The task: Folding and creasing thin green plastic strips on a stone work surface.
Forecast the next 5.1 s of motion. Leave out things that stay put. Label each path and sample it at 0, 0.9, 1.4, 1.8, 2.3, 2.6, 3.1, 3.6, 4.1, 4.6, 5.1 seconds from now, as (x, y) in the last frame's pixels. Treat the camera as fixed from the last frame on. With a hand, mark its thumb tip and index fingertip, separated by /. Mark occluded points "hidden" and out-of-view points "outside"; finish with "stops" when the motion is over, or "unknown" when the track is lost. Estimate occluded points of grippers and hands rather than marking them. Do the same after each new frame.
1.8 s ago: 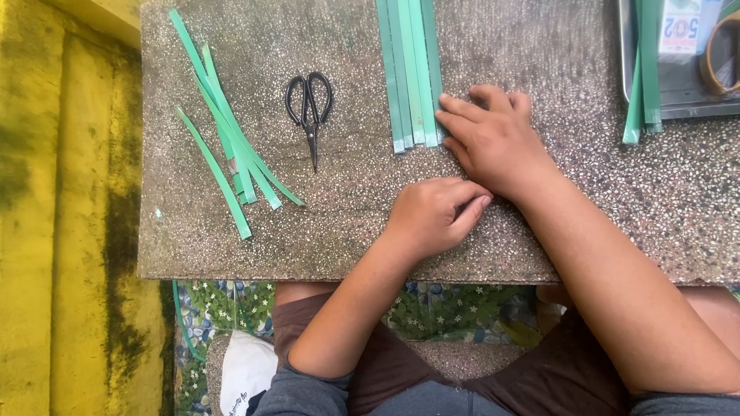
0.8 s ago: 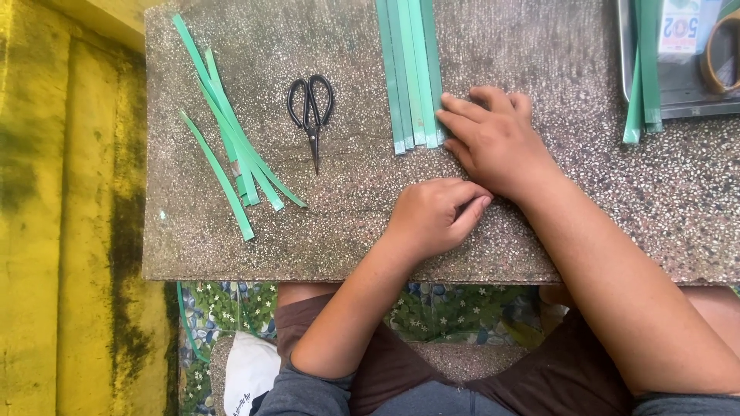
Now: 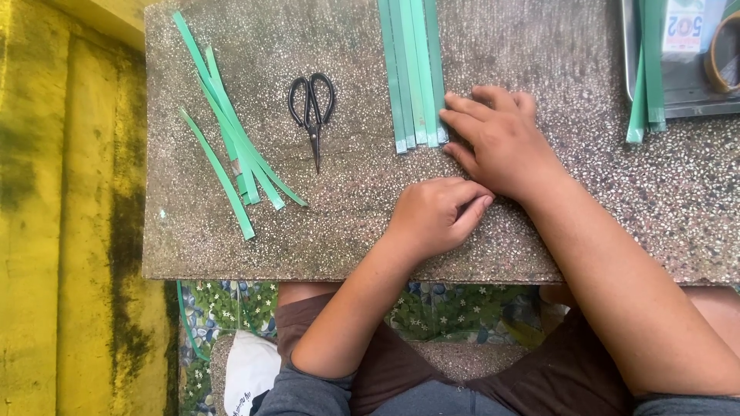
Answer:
dark green plastic strip: (436, 66) (436, 66) (438, 66) (438, 65) (441, 63) (444, 59) (455, 49) (448, 30) (439, 57) (416, 164) (416, 169)
left hand: (488, 201)/(490, 199) (487, 201)/(489, 199) (486, 200)/(489, 198) (488, 201)/(489, 198) (487, 201)/(490, 199) (489, 200)/(490, 200) (487, 200)/(489, 198) (487, 202)/(489, 199) (444, 171)/(445, 131) (430, 168)/(422, 162) (356, 165)/(369, 155)
right hand: (450, 144)/(447, 118) (451, 141)/(446, 118) (450, 144)/(444, 127) (453, 137)/(454, 122) (459, 133)/(457, 118) (476, 113)/(476, 114) (477, 110)/(490, 97) (456, 74)/(485, 79) (511, 101)/(519, 111) (497, 171)/(513, 136) (525, 189)/(508, 181)

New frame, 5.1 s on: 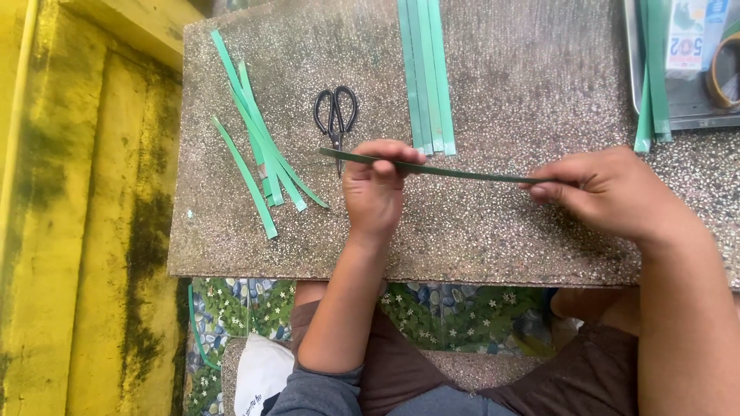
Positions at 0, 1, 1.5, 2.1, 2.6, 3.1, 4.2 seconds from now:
dark green plastic strip: (437, 171) (432, 182) (428, 184) (425, 202) (417, 185) (418, 189) (417, 174)
left hand: (384, 164)/(395, 156) (327, 151)/(341, 121) (321, 152)/(336, 145) (337, 157)/(354, 155) (346, 162)/(367, 158) (375, 161)/(392, 164) (426, 176)/(436, 162)
right hand: (539, 194)/(523, 187) (527, 210)/(519, 216) (513, 219)/(515, 239) (519, 219)/(499, 218) (515, 217)/(497, 219) stops

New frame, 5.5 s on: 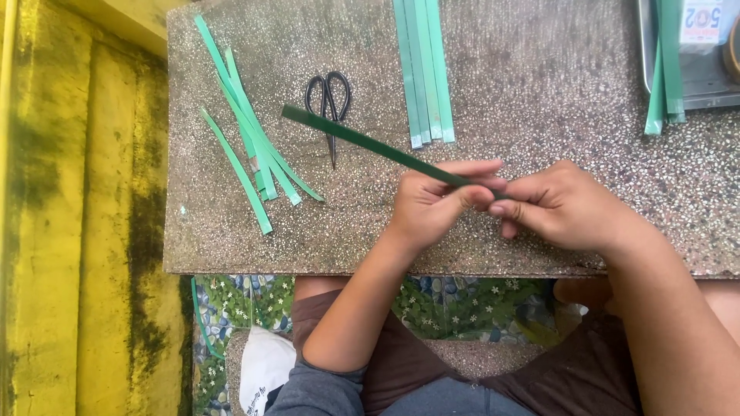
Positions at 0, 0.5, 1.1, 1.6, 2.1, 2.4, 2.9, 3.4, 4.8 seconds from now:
dark green plastic strip: (405, 159) (396, 163) (417, 198) (442, 193) (520, 98) (523, 149) (587, 115) (593, 138) (601, 126)
left hand: (490, 190)/(497, 167) (493, 193)/(502, 181) (483, 188)/(493, 186) (483, 184)/(492, 184) (486, 191)/(489, 213) (478, 167)/(491, 206) (476, 178)/(473, 206) (451, 186)/(435, 211) (458, 180)/(442, 206)
right hand: (494, 212)/(484, 220) (492, 213)/(485, 224) (487, 215)/(479, 219) (488, 213)/(482, 218) (515, 186)/(485, 167) (506, 169)/(492, 161) (551, 145)/(534, 141) (614, 146)/(608, 130) (614, 135)/(601, 85)

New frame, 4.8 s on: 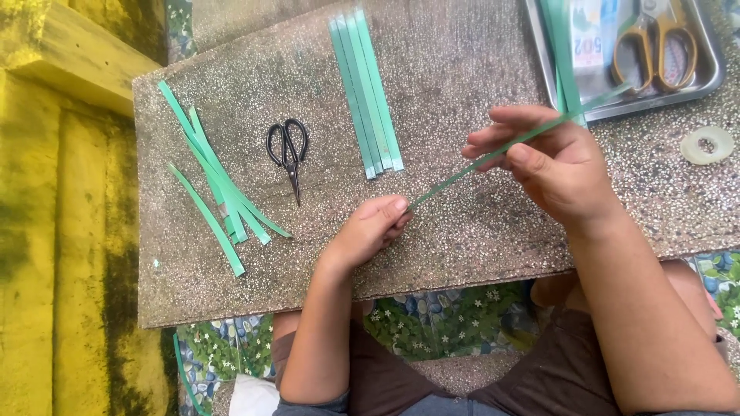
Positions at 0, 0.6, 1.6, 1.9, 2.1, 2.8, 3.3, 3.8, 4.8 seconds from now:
dark green plastic strip: (506, 147) (504, 142) (484, 127) (501, 134) (520, 136) (532, 132) (532, 143) (549, 142) (454, 128)
left hand: (405, 204)/(395, 229) (401, 201)/(387, 224) (392, 196)/(386, 217) (413, 204)/(417, 214) (424, 207)/(433, 204) (432, 213)/(443, 207) (432, 213)/(444, 209) (432, 212)/(443, 209) (401, 187)/(422, 173)
right hand: (510, 154)/(493, 116) (536, 132)/(520, 106) (544, 125)/(534, 81) (486, 157)/(476, 130) (472, 162)/(464, 155) (457, 171)/(448, 161) (472, 158)/(458, 156) (489, 150)/(469, 147) (498, 141)/(471, 126)

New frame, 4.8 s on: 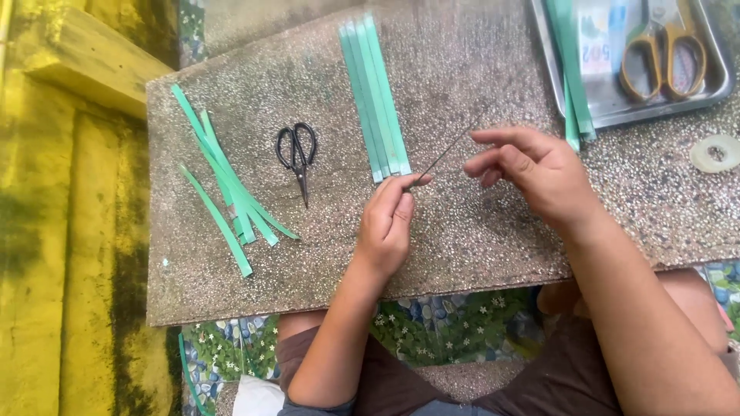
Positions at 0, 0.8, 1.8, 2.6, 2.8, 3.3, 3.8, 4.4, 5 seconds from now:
dark green plastic strip: (462, 134) (419, 110) (415, 128) (399, 103) stops
left hand: (409, 192)/(429, 178) (427, 195)/(430, 173) (392, 195)/(379, 172) (380, 190)/(376, 161) (377, 186)/(375, 159) (375, 186)/(377, 162) stops
right hand: (507, 147)/(479, 133) (454, 177)/(445, 154) (448, 215)/(435, 177) (422, 174)/(415, 156) (421, 172)/(414, 155) (419, 170)/(412, 153) (419, 169)/(409, 151) stops

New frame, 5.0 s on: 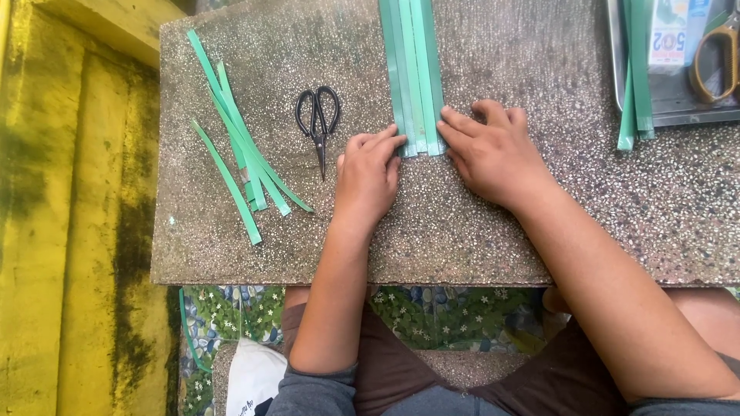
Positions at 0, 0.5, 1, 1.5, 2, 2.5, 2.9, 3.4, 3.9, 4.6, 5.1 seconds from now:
light green curved plastic strip: (238, 131) (238, 131) (238, 131) (238, 131) (238, 131) (238, 131) (265, 129) (599, 122) (605, 197) (608, 177) (611, 115)
left hand: (396, 161)/(404, 141) (396, 161)/(404, 141) (396, 161)/(404, 141) (395, 161)/(404, 142) (398, 162)/(404, 142) (288, 169)/(265, 165) (279, 164)/(268, 149) (454, 181)/(461, 164) (471, 187)/(467, 176) (468, 181)/(470, 168) (474, 185)/(477, 179)
right hand: (453, 151)/(441, 127) (453, 148)/(439, 125) (454, 148)/(439, 125) (453, 148)/(440, 125) (452, 150)/(439, 125) (466, 137)/(459, 112) (520, 144)/(506, 141) (529, 145)/(511, 145) (472, 191)/(472, 178) (496, 178)/(488, 171) (475, 178)/(468, 165)

